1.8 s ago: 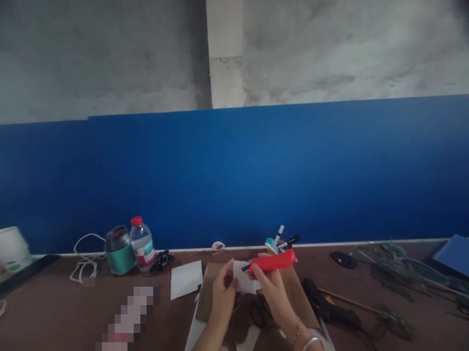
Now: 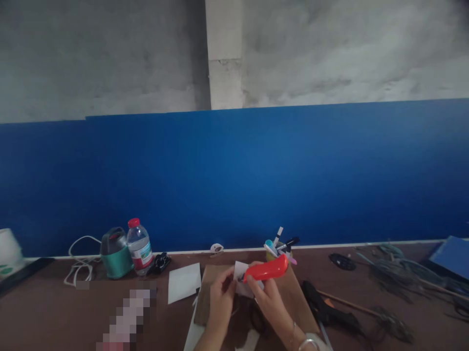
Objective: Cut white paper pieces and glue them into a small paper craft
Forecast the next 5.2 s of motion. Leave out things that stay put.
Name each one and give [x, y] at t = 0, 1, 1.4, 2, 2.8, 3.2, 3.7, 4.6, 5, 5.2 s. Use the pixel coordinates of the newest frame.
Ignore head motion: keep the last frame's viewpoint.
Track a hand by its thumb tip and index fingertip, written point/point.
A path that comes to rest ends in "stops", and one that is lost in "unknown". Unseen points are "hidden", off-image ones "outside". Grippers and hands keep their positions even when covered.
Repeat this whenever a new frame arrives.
red utility knife: [267, 270] [271, 269] [274, 267] [278, 268] [280, 270] [280, 269] [281, 262] [298, 281] [277, 295] [276, 298]
left hand: [239, 278]/[238, 269] [239, 279]/[237, 270] [238, 278]/[236, 269] [238, 279]/[236, 269] [236, 280]/[233, 269] [235, 279]/[233, 269] [235, 280]/[232, 267] [233, 277]/[228, 264] [236, 276]/[232, 266] [238, 276]/[235, 268]
right hand: [249, 275]/[248, 272] [252, 271]/[251, 268] [254, 269]/[253, 267] [254, 266]/[255, 268] [259, 264]/[260, 265] [258, 262]/[260, 265] [259, 259]/[263, 261] [265, 262]/[276, 273] [250, 278]/[250, 274] [248, 279]/[250, 279]

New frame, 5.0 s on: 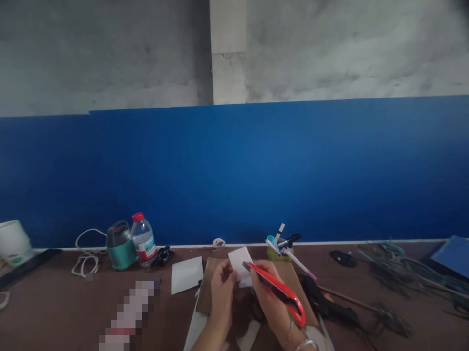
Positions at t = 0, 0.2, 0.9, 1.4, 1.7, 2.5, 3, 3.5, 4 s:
red utility knife: [278, 289] [276, 291] [274, 290] [273, 290] [274, 290] [272, 288] [271, 287] [278, 273] [275, 278]
right hand: [251, 272]/[252, 268] [250, 273]/[251, 273] [249, 270]/[251, 273] [248, 273]/[249, 275] [248, 272]/[248, 275] [248, 272]/[248, 276] [246, 272]/[247, 277] [253, 264]/[252, 266] [250, 271]/[254, 272]

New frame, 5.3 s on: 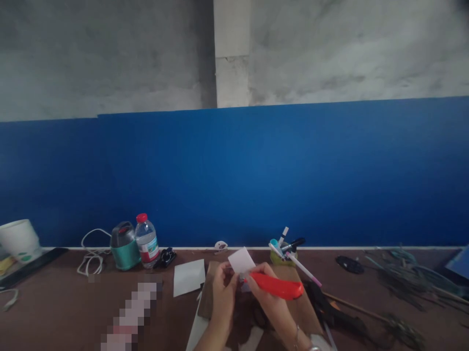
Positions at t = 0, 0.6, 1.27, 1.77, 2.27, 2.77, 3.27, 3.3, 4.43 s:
red utility knife: [276, 286] [276, 281] [278, 274] [277, 276] [281, 270] [286, 268] [287, 268] [288, 268] hidden
small white paper square: [242, 262] [240, 263] [242, 263] [243, 265] [245, 267] [250, 272] [253, 277] [253, 277] [244, 271]
right hand: [249, 278]/[254, 282] [251, 275]/[253, 274] [254, 273]/[256, 272] [254, 274]/[255, 274] [259, 273]/[260, 274] [266, 276]/[267, 275] [268, 277]/[272, 276] [268, 277]/[271, 277] unknown

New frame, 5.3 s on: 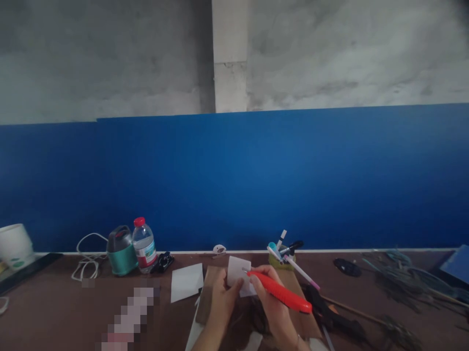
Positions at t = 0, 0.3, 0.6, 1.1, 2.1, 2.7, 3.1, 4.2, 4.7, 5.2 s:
red utility knife: [281, 292] [280, 292] [280, 292] [280, 292] [283, 288] [284, 278] [284, 273] [277, 278] [281, 271] hidden

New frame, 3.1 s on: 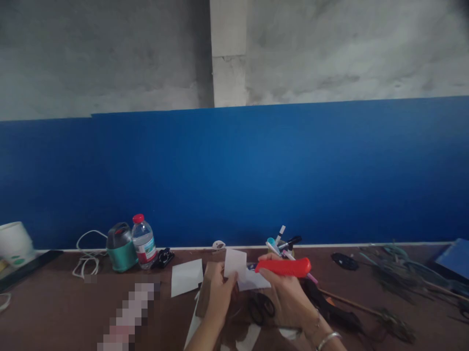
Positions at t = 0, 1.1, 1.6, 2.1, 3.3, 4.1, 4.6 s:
red utility knife: [282, 267] [275, 273] [280, 266] hidden [279, 276] stops
left hand: [237, 271]/[233, 266] [236, 272]/[234, 262] [237, 272]/[234, 262] [237, 270]/[233, 263] [242, 273]/[240, 268] [241, 272]/[238, 266] [232, 267]/[229, 258]
right hand: [262, 269]/[263, 265] [256, 277]/[256, 275] [260, 270]/[262, 270] unknown

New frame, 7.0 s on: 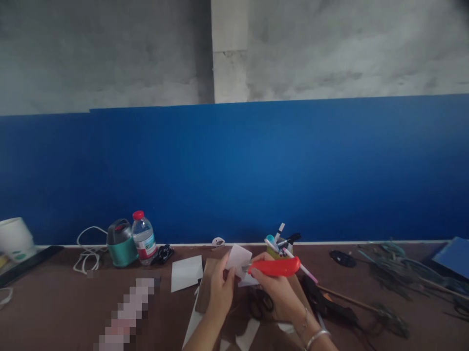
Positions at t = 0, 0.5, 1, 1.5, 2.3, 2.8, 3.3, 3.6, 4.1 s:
red utility knife: [275, 267] [276, 267] [277, 265] [277, 266] [276, 266] [279, 263] [286, 262] [278, 268] [275, 270]
left hand: [234, 265]/[232, 253] [234, 266]/[234, 253] [235, 267]/[234, 253] [235, 268]/[235, 254] [235, 268]/[236, 255] [237, 270]/[237, 257] [236, 267]/[233, 262] [238, 268]/[236, 263] [239, 269]/[237, 265]
right hand: [255, 269]/[256, 268] [254, 272]/[256, 270] [255, 270]/[256, 267] [254, 272]/[257, 269] [254, 271]/[257, 271] [254, 266]/[259, 269] [261, 259]/[262, 258] [254, 264]/[256, 263] [252, 266]/[253, 264]

